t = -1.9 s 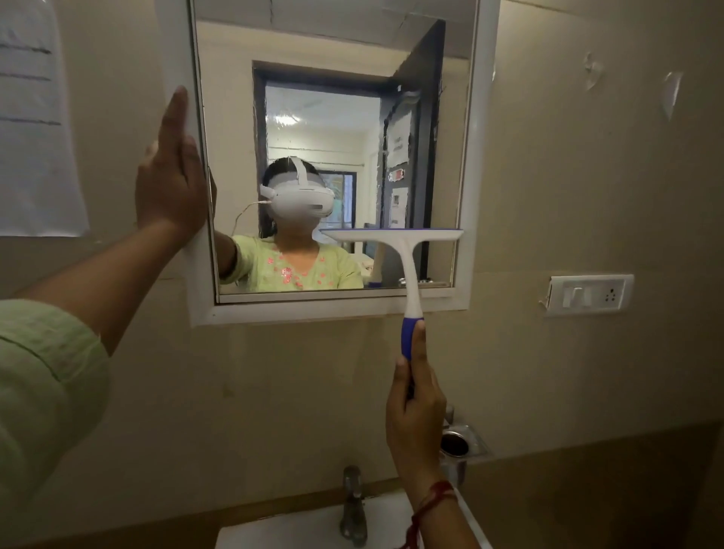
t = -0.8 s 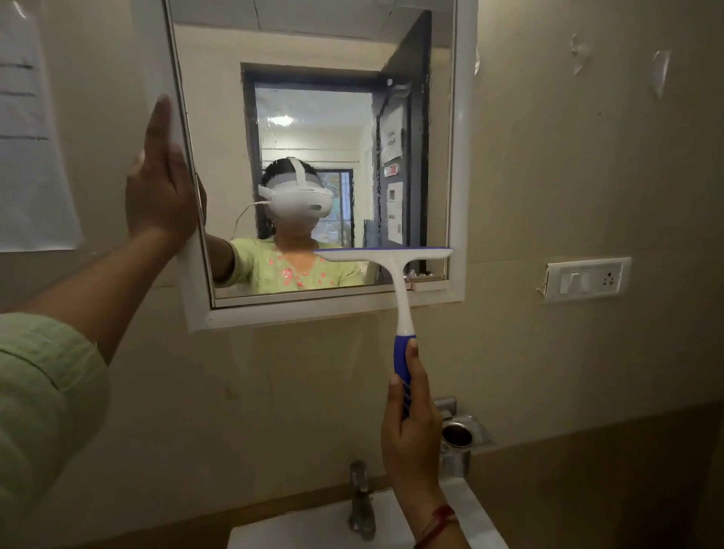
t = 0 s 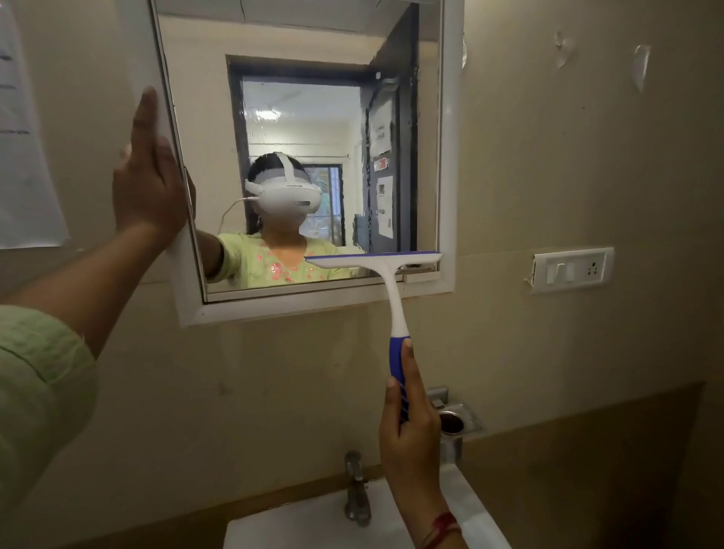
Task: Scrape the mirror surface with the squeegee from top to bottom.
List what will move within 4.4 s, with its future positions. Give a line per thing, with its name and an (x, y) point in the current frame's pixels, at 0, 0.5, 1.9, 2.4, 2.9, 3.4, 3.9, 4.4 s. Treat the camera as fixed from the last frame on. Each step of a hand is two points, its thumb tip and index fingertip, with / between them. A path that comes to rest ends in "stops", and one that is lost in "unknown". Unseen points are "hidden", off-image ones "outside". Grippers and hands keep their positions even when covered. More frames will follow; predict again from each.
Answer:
white squeegee with blue handle: (399, 331) (403, 340) outside outside outside outside outside (240, 67)
right hand: (383, 388)/(403, 347) (393, 406)/(413, 354) (228, 23)/outside (233, 21)/outside (235, 14)/outside (243, 17)/outside (236, 85)/outside (231, 151)/(258, 71)

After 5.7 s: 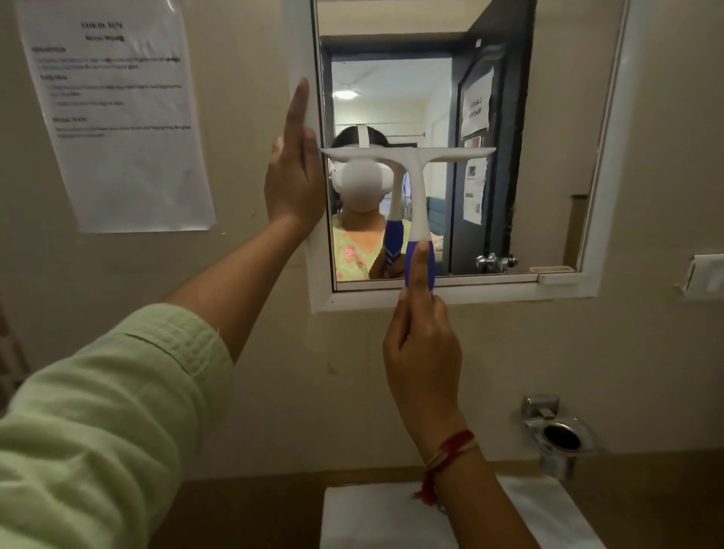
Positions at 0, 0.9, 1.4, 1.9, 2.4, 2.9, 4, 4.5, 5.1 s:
white squeegee with blue handle: (420, 232) (425, 299) (426, 328) (428, 351) (436, 358) (493, 167) outside outside outside
right hand: (396, 298)/(425, 247) (404, 366)/(433, 313) (407, 393)/(432, 341) (408, 417)/(436, 364) (417, 425)/(448, 373) (477, 249)/(517, 183) outside outside (496, 26)/outside

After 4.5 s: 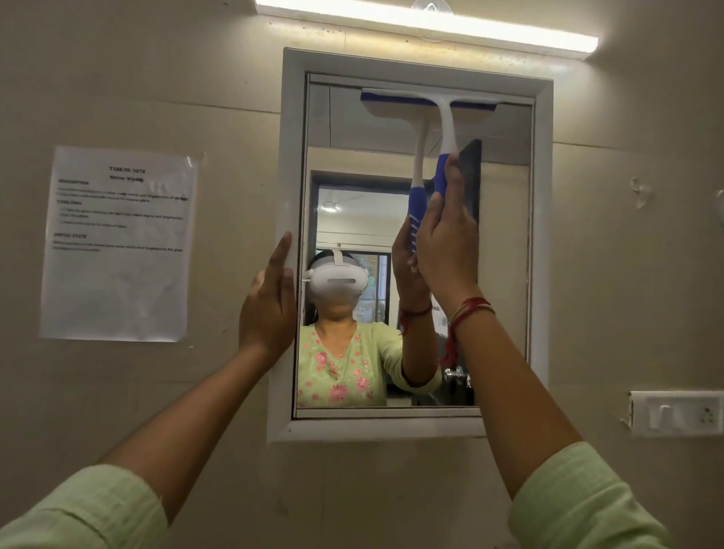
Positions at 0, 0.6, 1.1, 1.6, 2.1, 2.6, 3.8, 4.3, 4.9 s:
white squeegee with blue handle: (448, 148) (450, 174) (448, 229) (456, 286) (460, 349) (462, 399) (462, 514) (512, 344) (497, 159)
right hand: (435, 193)/(458, 157) (437, 218)/(461, 179) (432, 276)/(457, 235) (444, 338)/(470, 297) (442, 407)/(463, 359) (445, 459)/(470, 410) outside/(464, 534) (506, 405)/(528, 359) (493, 207)/(509, 175)

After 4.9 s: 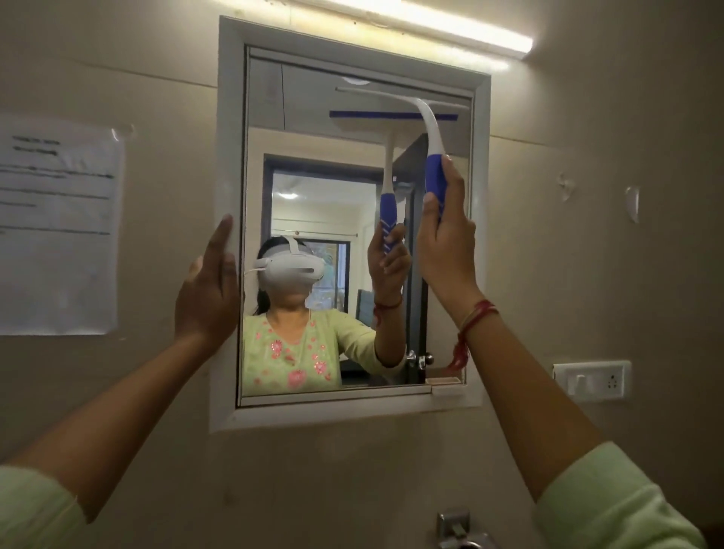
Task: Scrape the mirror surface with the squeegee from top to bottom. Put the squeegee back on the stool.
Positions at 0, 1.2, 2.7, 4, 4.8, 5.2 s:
white squeegee with blue handle: (436, 149) (440, 221) (443, 387) (451, 492) (491, 495) outside
left hand: (230, 255)/(228, 219) (229, 255)/(227, 219) (226, 254)/(223, 218) (227, 254)/(221, 218) (231, 264)/(223, 227) (148, 467)/(122, 424)
right hand: (432, 195)/(447, 165) (431, 265)/(450, 231) (429, 437)/(446, 390) outside/(451, 488) outside/(490, 486) outside

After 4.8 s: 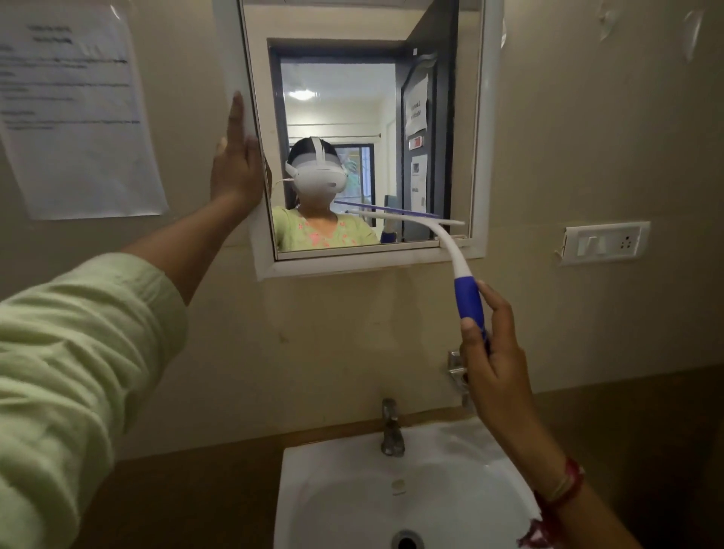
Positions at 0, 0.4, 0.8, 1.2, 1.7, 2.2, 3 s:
white squeegee with blue handle: (462, 271) (439, 346) (279, 456) outside outside outside outside
left hand: (249, 133)/(235, 96) (217, 289)/(192, 263) (118, 498)/(99, 463) outside outside outside outside
right hand: (465, 320)/(470, 282) (439, 402)/(442, 356) (304, 510)/(303, 485) outside outside outside outside

